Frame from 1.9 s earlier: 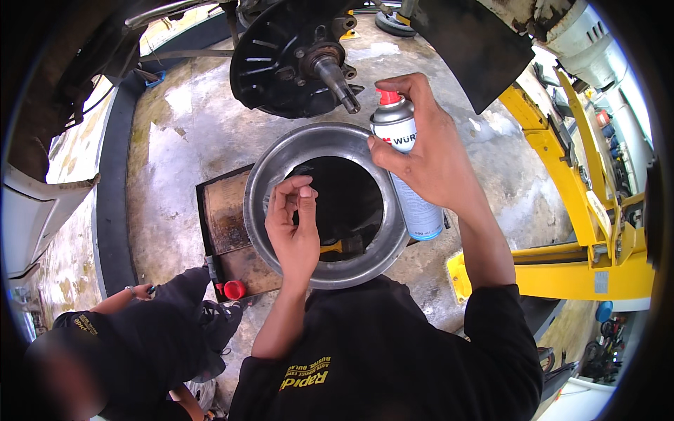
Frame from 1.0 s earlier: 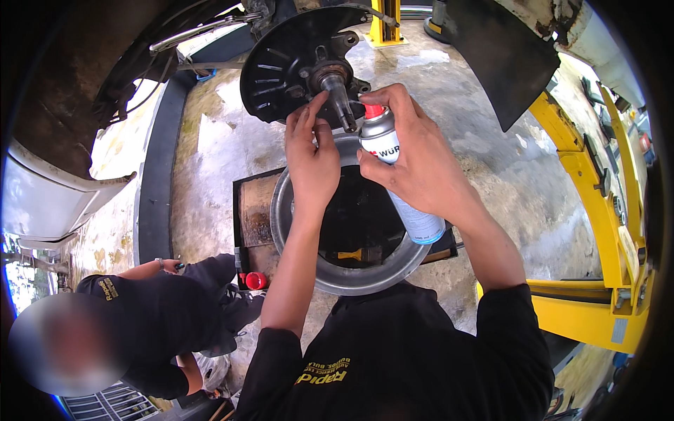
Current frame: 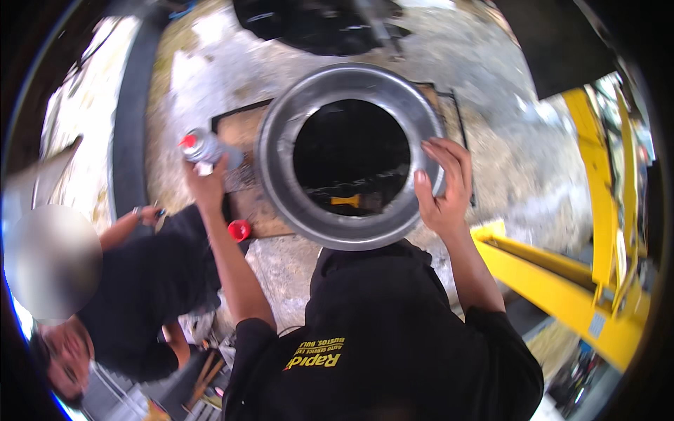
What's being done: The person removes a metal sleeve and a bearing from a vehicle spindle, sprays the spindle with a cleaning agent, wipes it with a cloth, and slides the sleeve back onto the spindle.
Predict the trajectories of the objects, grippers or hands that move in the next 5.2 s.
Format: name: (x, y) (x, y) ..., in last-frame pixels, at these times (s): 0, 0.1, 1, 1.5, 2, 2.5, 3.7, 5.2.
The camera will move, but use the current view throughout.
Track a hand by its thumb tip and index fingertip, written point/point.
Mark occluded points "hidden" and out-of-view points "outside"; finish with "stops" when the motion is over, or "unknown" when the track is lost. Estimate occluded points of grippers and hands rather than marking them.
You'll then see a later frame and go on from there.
grey cloth rag: hidden hidden (424, 117) (446, 115) (469, 114) (474, 144) (409, 30) (381, 29)
left hand: (224, 160)/(199, 150) (217, 150)/(194, 141) (234, 123)/(217, 119) (212, 149)/(204, 139) (342, 144)/(344, 131) (464, 144)/(437, 115) (391, 68)/(375, 47) (371, 42)/(357, 25)
right hand: (419, 169)/(425, 145) (468, 153)/(470, 138) (427, 135)/(430, 122) (454, 124)/(458, 111) (504, 112)/(496, 99) (509, 96)/(515, 80) (401, 13)/(439, 36) outside/(369, 12)

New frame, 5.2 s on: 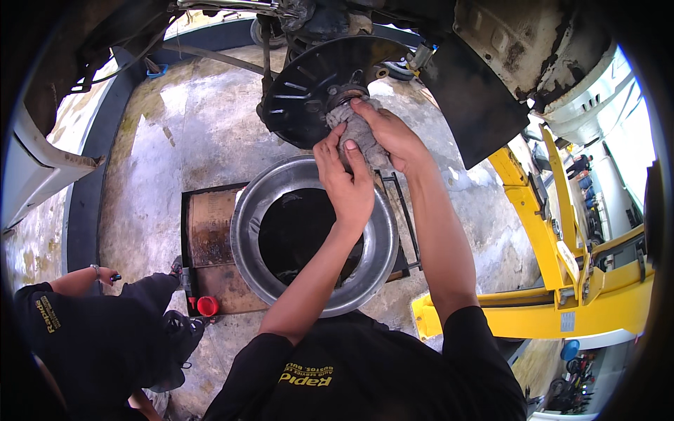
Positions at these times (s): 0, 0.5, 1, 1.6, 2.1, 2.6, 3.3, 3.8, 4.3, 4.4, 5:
grey cloth rag: (358, 133) (363, 131) (363, 115) (367, 134) (357, 176) (431, 221) (366, 193) hidden hidden hidden hidden
dark sandpaper piece: hidden hidden hidden hidden hidden hidden hidden (422, 233) (379, 180) (364, 145) (343, 138)
left hand: (354, 144)/(344, 129) (359, 146)/(351, 127) (341, 150)/(338, 131) (352, 138)/(349, 117) (352, 208)/(351, 201) (415, 294)/(416, 286) (424, 320)/(426, 314) (418, 231)/(406, 226) (364, 164)/(358, 149) (345, 130)/(337, 123) (328, 124)/(330, 126)
right hand: (350, 104)/(348, 117) (356, 106)/(352, 114) (350, 140)/(376, 136) (356, 110)/(354, 119) (365, 213)/(380, 195) (425, 230)/(440, 219) (376, 239)/(378, 229) (432, 246)/(437, 243) (404, 163)/(398, 159) (393, 132)/(390, 128) (346, 120)/(361, 128)

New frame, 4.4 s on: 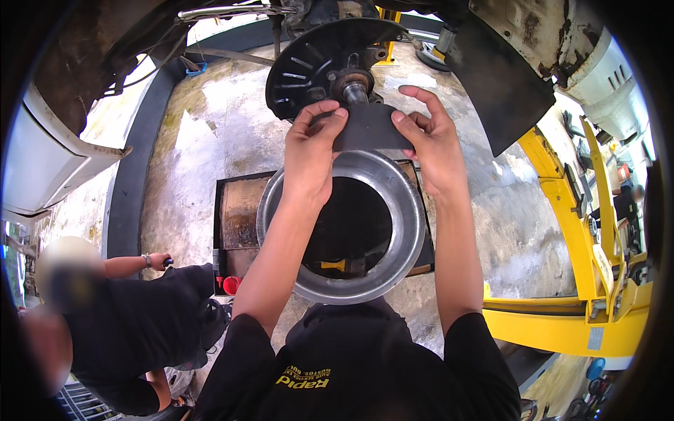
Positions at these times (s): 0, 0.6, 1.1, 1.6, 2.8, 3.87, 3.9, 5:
dark sandpaper piece: (369, 127) (355, 123) (364, 115) (365, 126) hidden hidden hidden (363, 119)
left hand: (346, 113)/(341, 107) (340, 111)/(343, 112) (348, 107)/(354, 106) (354, 112)/(361, 115) (344, 116)/(360, 117) (356, 113)/(367, 117) (358, 115)/(367, 121) (351, 113)/(361, 118)
right hand: (397, 113)/(397, 110) (353, 105)/(372, 112) (356, 93)/(364, 112) (353, 109)/(374, 110) (355, 111)/(367, 111) (354, 113)/(366, 103) (356, 110)/(372, 106) (349, 105)/(366, 111)

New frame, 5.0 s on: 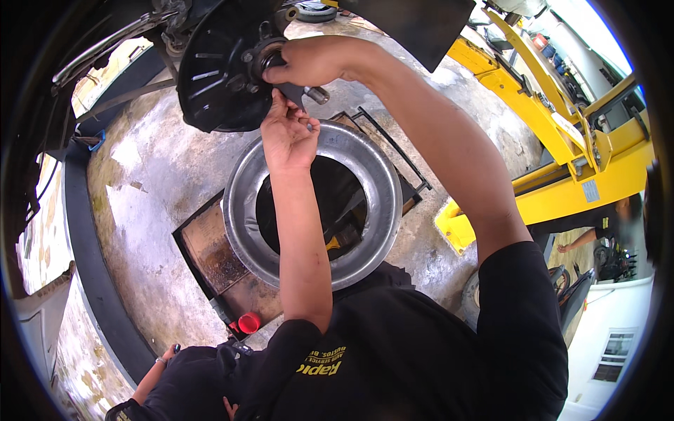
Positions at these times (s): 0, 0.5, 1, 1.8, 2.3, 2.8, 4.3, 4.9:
left hand: (274, 92)/(287, 92) (275, 91)/(287, 95) (279, 88)/(291, 94) (291, 86)/(297, 88) (286, 88)/(299, 87) (286, 89)/(298, 86) (287, 95)/(295, 78) (285, 87)/(290, 75)
right hand: (270, 83)/(288, 82) (270, 78)/(290, 84) (276, 75)/(294, 78) (272, 83)/(295, 70) stops

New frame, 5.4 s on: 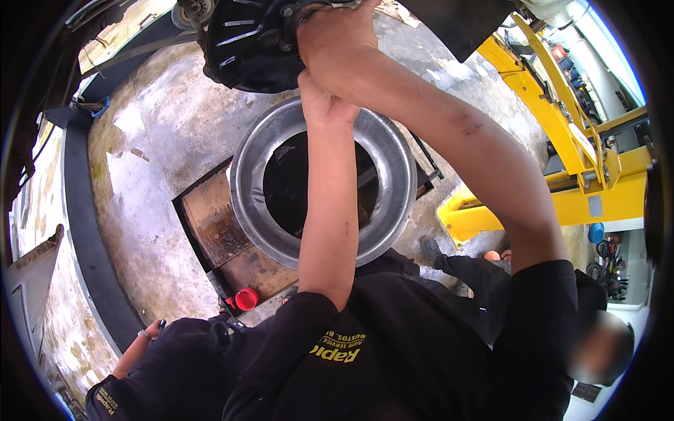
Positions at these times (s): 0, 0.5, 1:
dark sandpaper piece: hidden (339, 61) (364, 74)
left hand: (319, 51)/(328, 37) (318, 48)/(326, 45) (333, 66)/(340, 59)
right hand: (313, 43)/(327, 36) (315, 40)/(337, 48) (338, 48)/(348, 68)

